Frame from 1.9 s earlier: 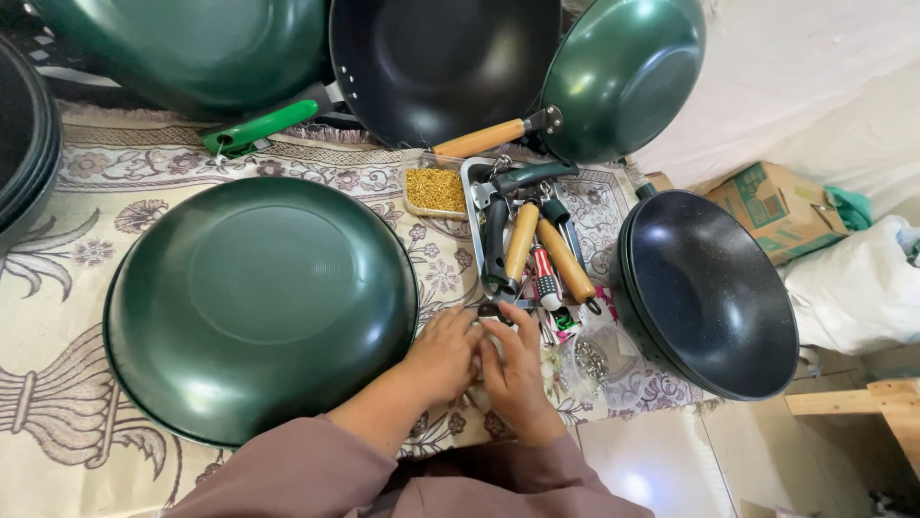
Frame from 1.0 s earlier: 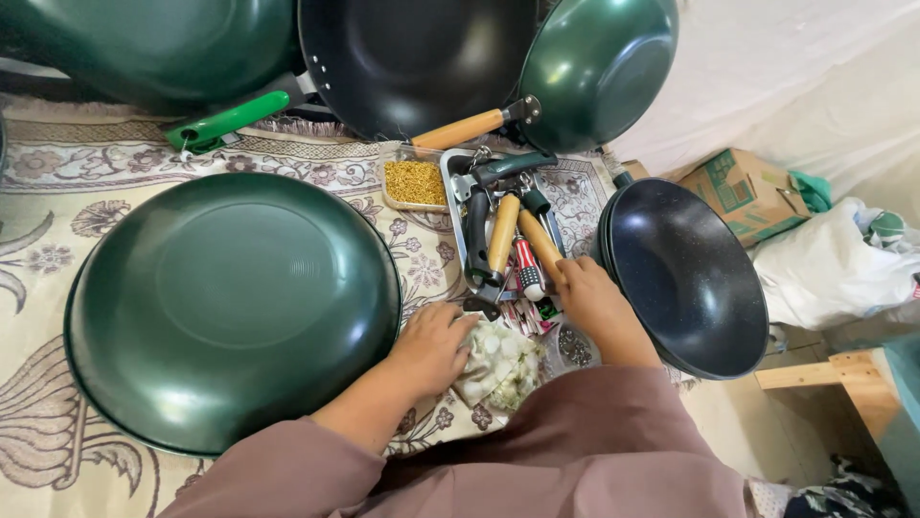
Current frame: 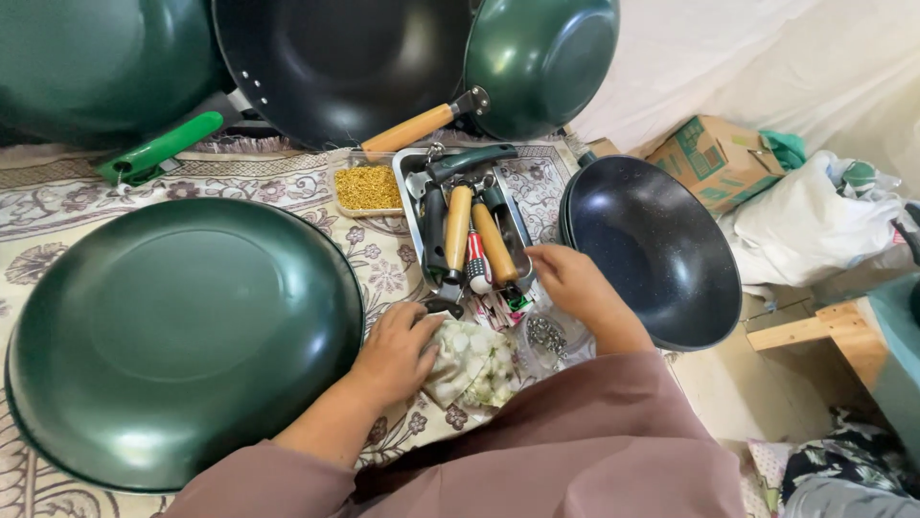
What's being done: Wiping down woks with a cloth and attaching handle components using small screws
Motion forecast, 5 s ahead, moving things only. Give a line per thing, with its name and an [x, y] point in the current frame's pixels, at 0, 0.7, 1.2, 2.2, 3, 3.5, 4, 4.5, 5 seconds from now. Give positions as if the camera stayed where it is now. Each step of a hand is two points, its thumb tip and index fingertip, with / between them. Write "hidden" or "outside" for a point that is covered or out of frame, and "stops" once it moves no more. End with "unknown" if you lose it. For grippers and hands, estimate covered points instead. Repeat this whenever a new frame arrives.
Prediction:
left hand: [433, 349]/[440, 321] [438, 347]/[445, 323] [439, 354]/[441, 337] [435, 353]/[429, 345] [435, 351]/[427, 341] [433, 345]/[431, 332] stops
right hand: [536, 266]/[525, 252] [598, 279]/[584, 268] [577, 300]/[561, 292] [486, 282]/[486, 270] [445, 220]/[447, 215] [482, 188]/[476, 182] [477, 188]/[469, 177] [495, 167]/[481, 156] [482, 187]/[472, 167]

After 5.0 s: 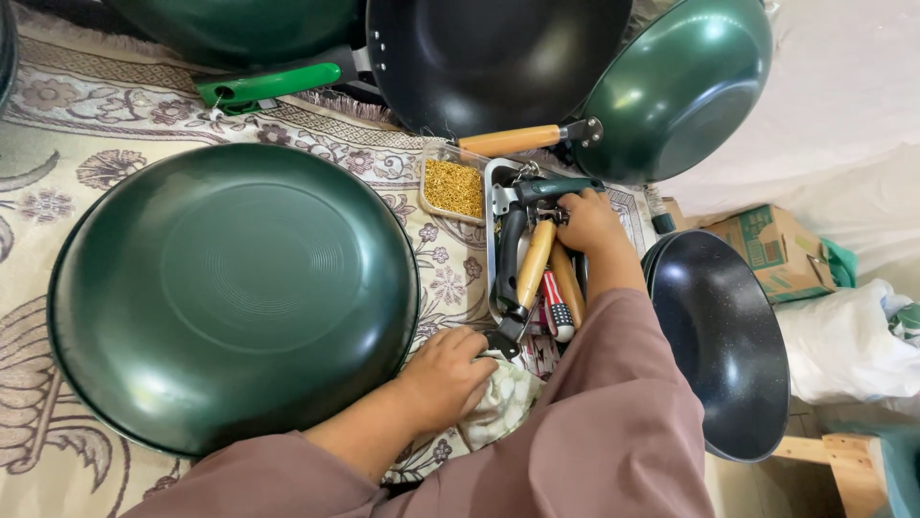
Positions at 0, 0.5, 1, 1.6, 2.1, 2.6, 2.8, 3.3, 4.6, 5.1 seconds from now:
dark green wok without handle: [233, 296] [233, 296] [233, 296] [233, 296] [233, 296] [233, 296] [233, 296] [233, 296] [279, 289] [284, 290]
metal handle bracket: [555, 216] [564, 208] [596, 181] [555, 285] [513, 359] [503, 423] [504, 416] [511, 417] [532, 396] [540, 421]
left hand: [483, 384]/[484, 369] [482, 383]/[498, 358] [483, 384]/[500, 352] [500, 372]/[493, 306] [486, 362]/[493, 360] [511, 410]/[493, 405] [508, 405]/[490, 396] [502, 417]/[514, 387] [295, 478]/[282, 462] [297, 486]/[275, 464]
right hand: [566, 225]/[560, 200] [570, 217]/[581, 194] [602, 198]/[618, 186] [567, 297]/[602, 281] [524, 386]/[561, 357] [488, 434]/[512, 422] [494, 429]/[518, 413] [508, 430]/[533, 406] [554, 419]/[553, 409] [556, 429]/[551, 420]

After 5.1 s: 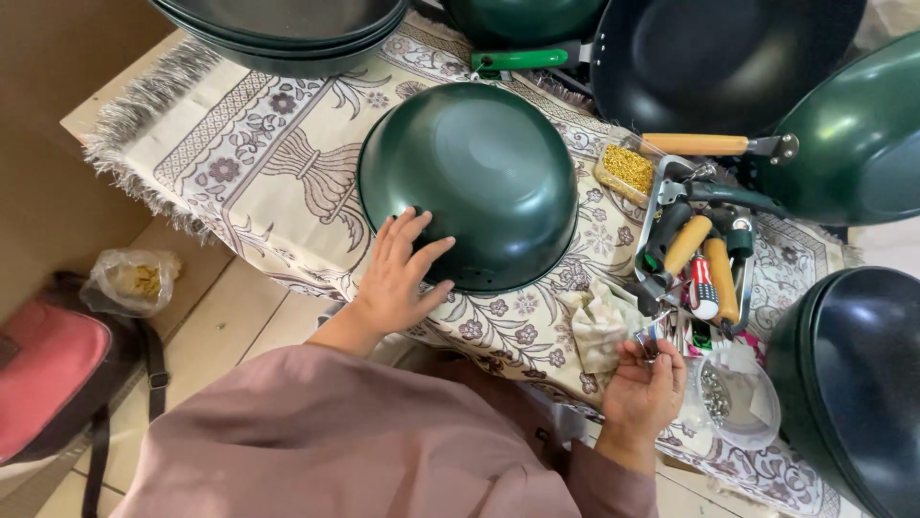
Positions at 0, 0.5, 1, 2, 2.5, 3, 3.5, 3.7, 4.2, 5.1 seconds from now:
dark green wok without handle: [469, 186] [467, 182] [470, 185] [467, 185] [465, 211] [463, 214] [463, 211] [469, 198] [471, 201] [471, 213]
metal handle bracket: [648, 344] [618, 234] [588, 231] [593, 237] [591, 244] [605, 244] [594, 310] [570, 321] [526, 314] [524, 331]
left hand: [449, 278]/[448, 241] [391, 197]/[359, 148] [407, 205]/[367, 169] [403, 193]/[377, 161] [417, 265]/[373, 201] [444, 326]/[491, 296] [451, 322]/[500, 298] [485, 302]/[504, 295] [487, 305]/[514, 295] [493, 324]/[511, 314]
right hand: [663, 357]/[660, 344] [615, 231]/[624, 226] [581, 230]/[580, 221] [591, 235]/[591, 228] [597, 244]/[591, 252] [611, 248]/[605, 253] [567, 331]/[613, 281] [549, 341]/[606, 300] [516, 344]/[559, 295] [496, 355]/[516, 346]

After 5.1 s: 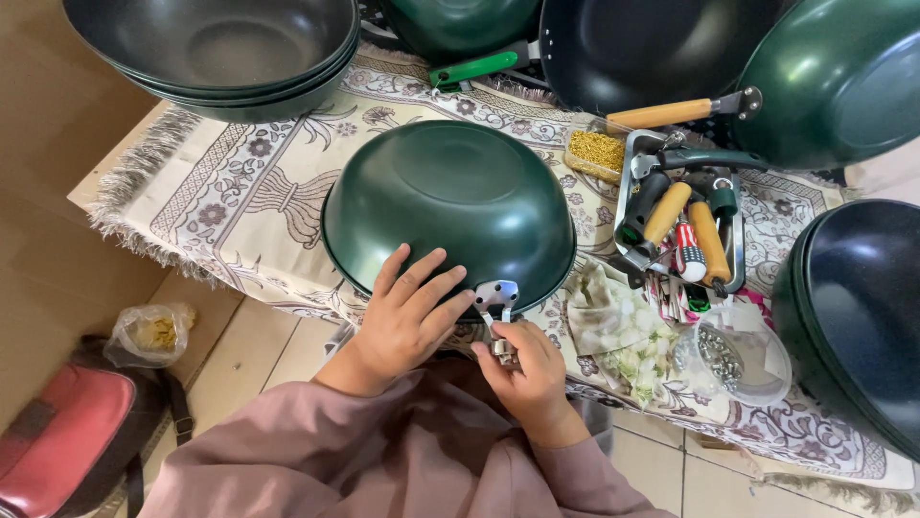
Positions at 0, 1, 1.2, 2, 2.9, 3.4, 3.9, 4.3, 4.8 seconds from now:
dark green wok without handle: [448, 216] [455, 194] [455, 191] [447, 164] [475, 169] [481, 168] [492, 163] [462, 157] [436, 156]
metal handle bracket: [497, 312] [499, 283] [499, 277] [490, 250] [505, 256] [510, 256] [519, 250] [505, 247] [483, 239]
left hand: [459, 306]/[476, 294] [472, 271]/[485, 266] [471, 266]/[484, 260] [469, 252]/[476, 247] [470, 259]/[493, 249] [481, 252]/[494, 250] [493, 245]/[505, 245] [484, 243]/[489, 245] [467, 231]/[466, 235]
right hand: [474, 340]/[492, 328] [486, 310]/[506, 289] [508, 288]/[515, 276] [500, 261]/[494, 239] [533, 272]/[530, 256] [732, 333]/[732, 319] [713, 360]/[727, 364] [718, 353]/[729, 344] [529, 292]/[531, 283]

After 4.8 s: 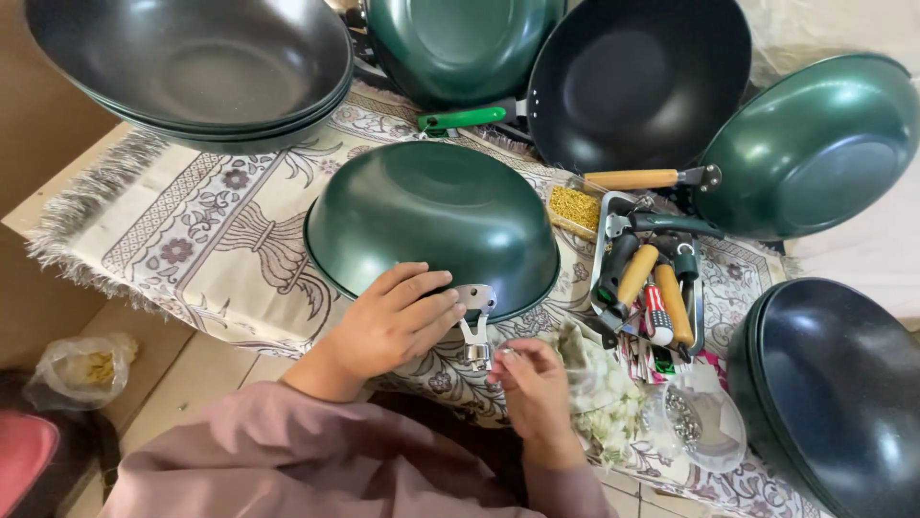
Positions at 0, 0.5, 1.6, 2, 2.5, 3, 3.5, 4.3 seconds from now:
dark green wok without handle: [433, 230] [420, 224] [427, 224] [429, 231] [438, 250] [440, 260] [451, 255] [453, 250]
metal handle bracket: [474, 317] [453, 316] [464, 315] [461, 332] [473, 345] [464, 355] [493, 348] [476, 347]
left hand: [459, 308]/[457, 310] [440, 304]/[438, 306] [452, 306]/[448, 302] [450, 320]/[447, 320] [435, 387]/[426, 365] [455, 359]/[443, 325] [498, 341]/[485, 305] [468, 334]/[460, 297]
right hand: [508, 353]/[509, 344] [459, 302]/[454, 281] [444, 300]/[439, 278] [455, 320]/[452, 298] [484, 329]/[469, 339] [474, 343]/[470, 328] [496, 334]/[494, 318] [505, 356]/[509, 325]

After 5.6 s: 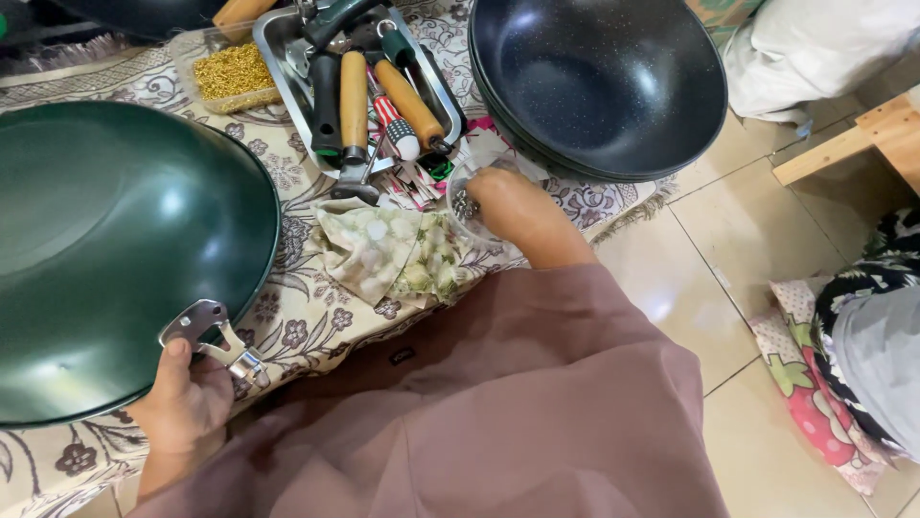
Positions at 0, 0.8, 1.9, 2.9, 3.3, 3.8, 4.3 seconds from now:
dark green wok without handle: [101, 259] [77, 254] [79, 258] [75, 275] [72, 277] [57, 284] [50, 292]
metal handle bracket: [211, 337] [225, 323] [235, 322] [245, 319] [244, 323] [231, 334] [224, 341]
small silver nut: hidden hidden hidden [306, 276] [146, 358] [139, 372] [141, 368]
left hand: [184, 339]/[122, 312] [198, 329]/[164, 314] [214, 325]/[176, 314] [217, 326]/[187, 309] [218, 313]/[200, 299] [205, 316]/[190, 298] [198, 322]/[183, 301]
right hand: [486, 215]/[480, 207] [484, 196]/[474, 194] [479, 209]/[475, 206] [319, 283]/[302, 282] [160, 340]/[139, 355] [149, 370]/[139, 375] [151, 359]/[139, 367]

